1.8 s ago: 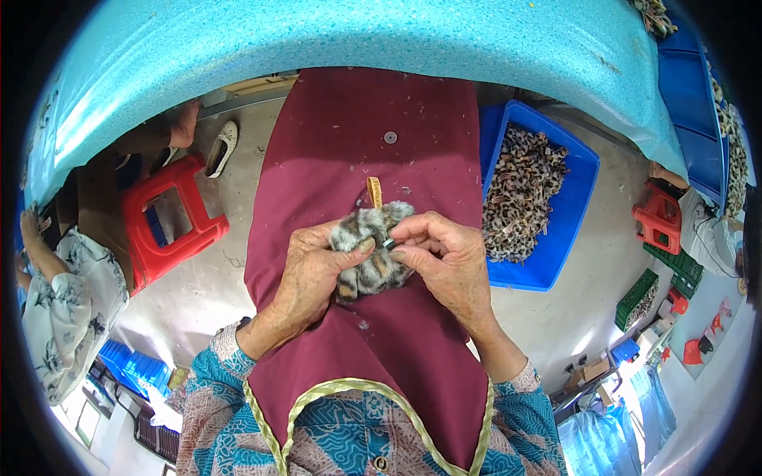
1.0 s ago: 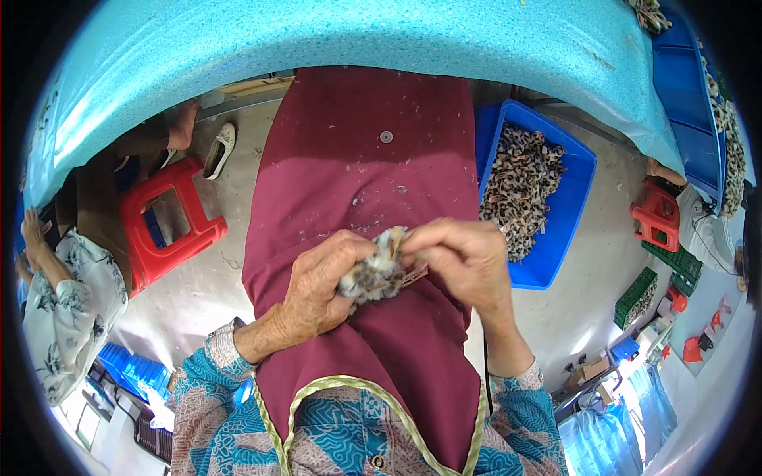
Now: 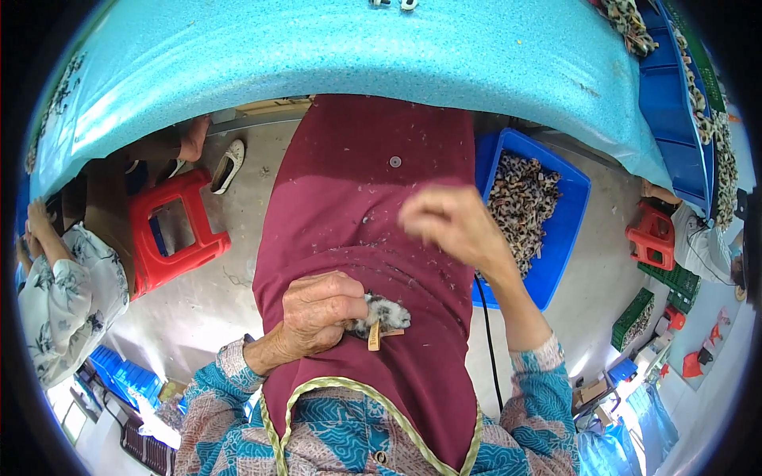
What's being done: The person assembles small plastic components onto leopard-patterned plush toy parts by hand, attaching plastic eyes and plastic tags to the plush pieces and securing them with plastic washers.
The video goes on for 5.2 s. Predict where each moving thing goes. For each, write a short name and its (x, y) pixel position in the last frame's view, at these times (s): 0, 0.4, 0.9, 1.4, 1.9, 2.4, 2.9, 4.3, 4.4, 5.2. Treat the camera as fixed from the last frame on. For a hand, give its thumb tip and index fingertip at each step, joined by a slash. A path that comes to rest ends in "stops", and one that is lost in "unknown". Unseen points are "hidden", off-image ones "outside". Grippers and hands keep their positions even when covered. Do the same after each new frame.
leopard-patterned plush toy piece: (379, 315) (375, 311) (375, 311) (373, 311) (359, 300) (368, 276) (369, 280) (362, 262) (360, 260) (367, 262)
translucent plastic washer: (395, 162) (382, 176) (362, 283) (360, 284) hidden hidden hidden hidden hidden hidden
left hand: (352, 317)/(364, 310) (354, 319)/(357, 312) (351, 319)/(355, 310) (347, 314)/(353, 307) (349, 297)/(354, 269) (366, 279)/(366, 256) (366, 285)/(369, 269) (358, 249)/(359, 239) (358, 247)/(359, 237) (371, 269)/(380, 240)
right hand: (411, 229)/(409, 222) (387, 180)/(382, 169) (371, 290)/(362, 274) (371, 287)/(359, 275) (378, 278)/(367, 269) (386, 277)/(384, 262) (368, 283)/(370, 273) (366, 248)/(363, 247) (375, 241)/(367, 239) (382, 235)/(385, 218)

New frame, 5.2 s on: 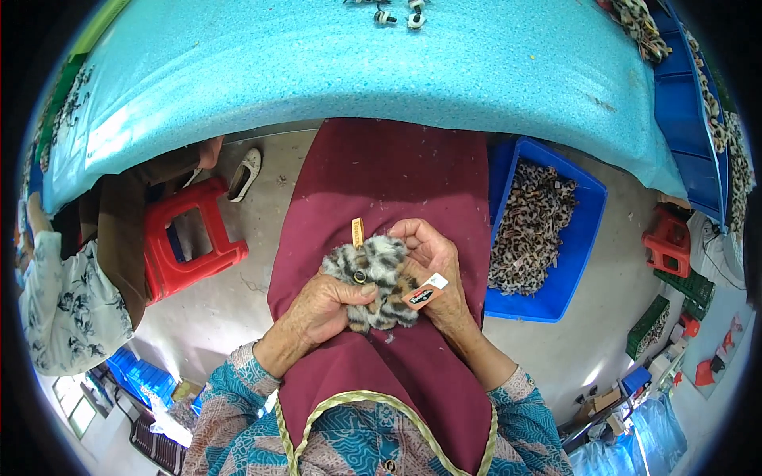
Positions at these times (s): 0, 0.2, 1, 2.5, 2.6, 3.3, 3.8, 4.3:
leopard-patterned plush toy piece: (371, 282) (376, 281) (385, 276) (359, 250) (358, 244) (377, 253) (378, 255) (382, 264)
first black plastic eye: (360, 277) (365, 276) (372, 272) hidden hidden (364, 243) (373, 259) hidden
second black plastic eye: (416, 20) (416, 20) (416, 20) (502, 56) (505, 104) (413, 251) (400, 257) hidden
left hand: (375, 290)/(386, 259) (378, 289)/(385, 257) (381, 287)/(388, 252) (359, 249)/(364, 220) (359, 243)/(363, 213) (381, 247)/(385, 228) (390, 265)/(384, 241) (398, 286)/(392, 259)
right hand: (387, 255)/(390, 237) (393, 250)/(394, 234) (400, 252)/(397, 248) (509, 62)/(490, 42) (519, 103)/(495, 85) (417, 256)/(411, 242) (406, 260)/(404, 250) (411, 271)/(405, 268)

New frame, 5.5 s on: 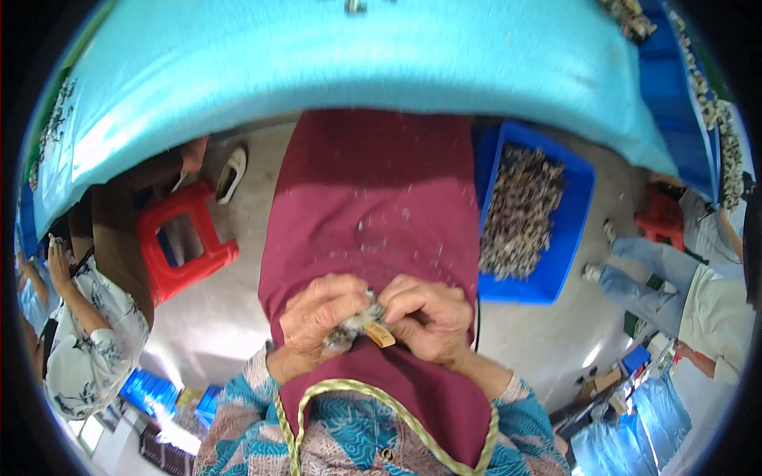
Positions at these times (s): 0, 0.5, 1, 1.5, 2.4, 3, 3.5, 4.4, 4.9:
leopard-patterned plush toy piece: (358, 321) (363, 291) (310, 257) (299, 228) (325, 218) (316, 219) (307, 239) (328, 291) (345, 299)
bunch of translucent plastic washers: hidden hidden hidden hidden outside outside (442, 133) (380, 214) (380, 214)
left hand: (369, 325)/(367, 306) (357, 283)/(367, 271) (300, 250)/(299, 244) (301, 214)/(294, 210) (325, 218)/(319, 204) (314, 225)/(308, 208) (301, 236)/(299, 218) (332, 284)/(330, 278) (354, 302)/(352, 290)
right hand: (379, 324)/(389, 317) (395, 259)/(389, 246) (429, 174)/(417, 167) outside outside outside (491, 141)/(477, 131) (411, 226)/(400, 217) (397, 238)/(386, 230)

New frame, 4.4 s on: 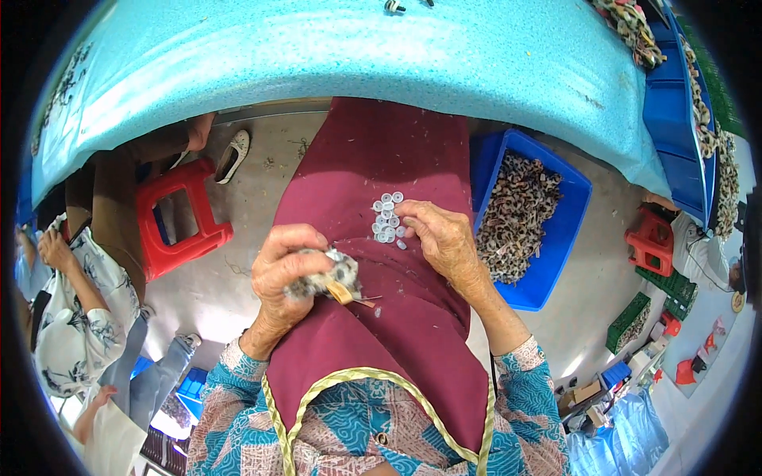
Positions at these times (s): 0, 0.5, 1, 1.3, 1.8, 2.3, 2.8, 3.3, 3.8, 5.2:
leopard-patterned plush toy piece: (326, 277) (343, 286) (347, 289) (343, 282) (353, 265) (341, 251) (330, 260) (337, 269) (344, 278) (326, 256)
first black plastic eye: hidden hidden hidden hidden hidden hidden hidden (323, 264) (342, 268) hidden
second black plastic eye: hidden hidden hidden hidden hidden hidden hidden (341, 271) (359, 274) hidden
translucent plastic washer: hidden (384, 218) (359, 255) (353, 257) hidden hidden hidden hidden hidden hidden
left hand: (331, 271)/(330, 264) (351, 290)/(351, 277) (352, 291)/(355, 280) (346, 279)/(351, 272) (347, 262)/(354, 230) (341, 247)/(346, 227) (325, 255)/(330, 242) (321, 266)/(339, 240) (348, 283)/(351, 258) (328, 260)/(333, 254)
right hand: (412, 218)/(402, 209) (397, 230)/(387, 221) (363, 257)/(353, 234) (365, 257)/(360, 227) (368, 248)/(366, 230) (352, 254)/(357, 238) (338, 256)/(348, 247) (359, 244)/(361, 229) (372, 250)/(359, 235) (418, 11)/outside

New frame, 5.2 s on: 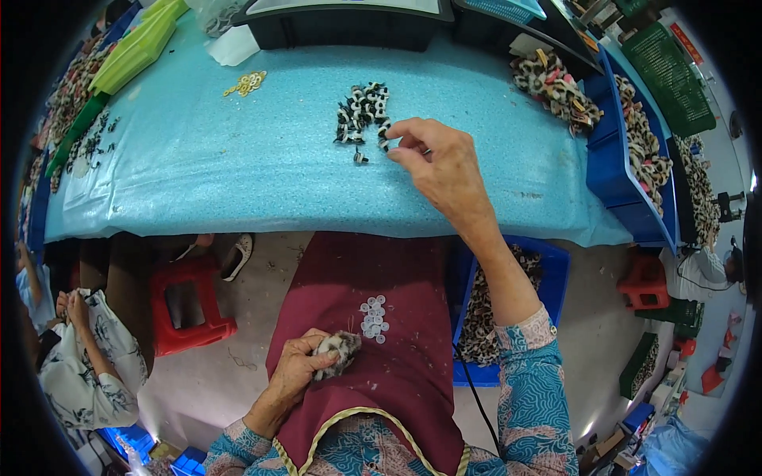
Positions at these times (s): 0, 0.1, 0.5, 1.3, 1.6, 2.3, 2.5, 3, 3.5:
leopard-patterned plush toy piece: (336, 355) (334, 353) (332, 351) (349, 351) (354, 352) (368, 363) (369, 370) (354, 397) (363, 406)
third black plastic eye: (385, 144) (383, 144) (416, 160) (370, 353) (368, 352) hidden hidden hidden hidden
left hand: (337, 358)/(341, 353) (337, 354)/(341, 350) (330, 346)/(340, 339) (343, 334)/(359, 334) (353, 337)/(365, 335) (365, 375)/(368, 357) (363, 377)/(369, 358) (346, 398)/(354, 390) (345, 397)/(357, 392)
right hand: (398, 151)/(393, 139) (389, 150)/(387, 139) (419, 168)/(415, 151) (377, 356)/(371, 346) (376, 358)/(371, 346) (378, 361)/(375, 356) (389, 363)/(384, 360) (382, 410)/(380, 403) (392, 382)/(388, 378)

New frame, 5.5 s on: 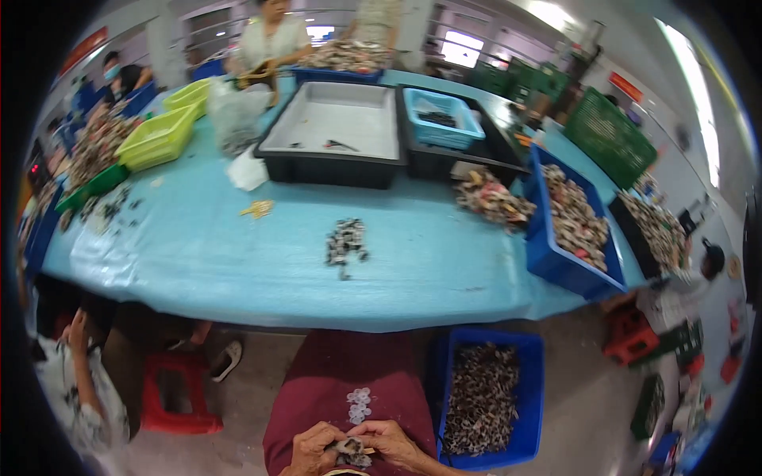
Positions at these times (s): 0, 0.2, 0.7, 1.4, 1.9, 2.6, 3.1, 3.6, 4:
leopard-patterned plush toy piece: (350, 451) (363, 444) (354, 440) (350, 435) (345, 436) (344, 433) (328, 413) (356, 430) (401, 430)
left hand: (341, 448)/(346, 439) (346, 440)/(351, 429) (346, 435)/(342, 424) (346, 430)/(347, 417) (337, 430)/(341, 416) (336, 427)/(340, 415) (319, 412)/(321, 397) (341, 423)/(361, 416) (358, 427)/(364, 415)
right hand: (354, 438)/(347, 436) (363, 433)/(358, 427) (357, 428)/(351, 422) (354, 421)/(349, 419) (348, 424)/(344, 424) (349, 427)/(348, 421) (350, 402)/(341, 396) (366, 404)/(363, 406) (426, 411)/(424, 404)

